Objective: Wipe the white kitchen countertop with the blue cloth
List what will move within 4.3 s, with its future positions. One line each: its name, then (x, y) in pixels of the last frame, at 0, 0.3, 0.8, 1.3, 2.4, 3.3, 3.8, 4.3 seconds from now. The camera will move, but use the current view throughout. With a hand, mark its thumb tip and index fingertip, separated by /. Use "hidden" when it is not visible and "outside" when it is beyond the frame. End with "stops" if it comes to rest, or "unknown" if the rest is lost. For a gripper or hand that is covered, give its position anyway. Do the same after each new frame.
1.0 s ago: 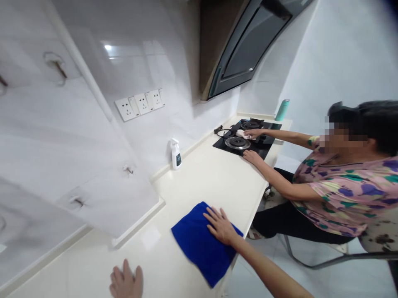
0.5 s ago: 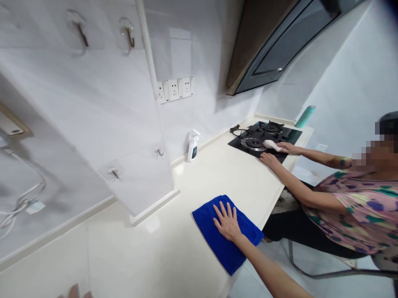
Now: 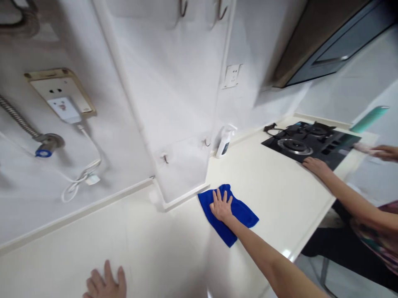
blue cloth: (227, 214) (191, 235) (185, 287) (258, 256) (233, 280) (239, 225) (209, 223) (185, 254)
right hand: (212, 205)/(213, 192) (174, 226)/(178, 209) (173, 297)/(162, 271) (252, 245)/(243, 228) (223, 275)/(215, 253) (221, 214)/(221, 202) (191, 218)/(193, 204) (212, 240)/(205, 226)

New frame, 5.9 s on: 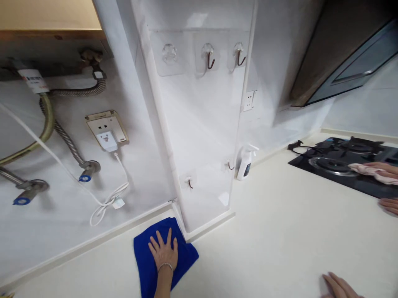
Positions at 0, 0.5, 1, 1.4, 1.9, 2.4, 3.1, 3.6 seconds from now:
blue cloth: (162, 257) (160, 236) (165, 253) (183, 296) outside (164, 257) (160, 240) (197, 285)
left hand: (173, 241)/(168, 230) (171, 219)/(167, 211) (177, 239)/(174, 227) (196, 279)/(191, 259) outside/(181, 278) (177, 239)/(171, 229) (174, 226)/(169, 217) (207, 280)/(197, 263)

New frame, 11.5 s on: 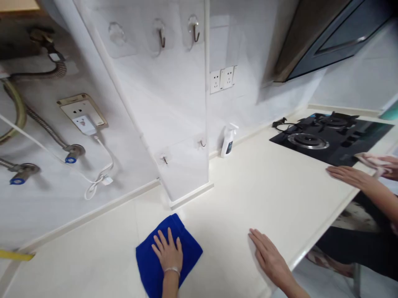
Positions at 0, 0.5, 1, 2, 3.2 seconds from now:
blue cloth: (167, 254) (153, 229) (151, 206) (213, 257) (159, 245)
left hand: (174, 240)/(166, 231) (162, 214)/(159, 205) (160, 192)/(159, 187) (227, 252)/(223, 232) (163, 241)/(155, 229)

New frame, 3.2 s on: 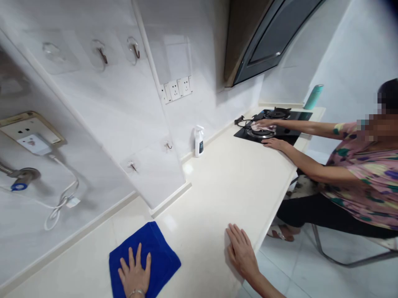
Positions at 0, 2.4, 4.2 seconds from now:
blue cloth: (142, 262) (130, 230) (135, 248)
left hand: (146, 256)/(136, 246) (144, 215)/(141, 208) (146, 231)/(138, 224)

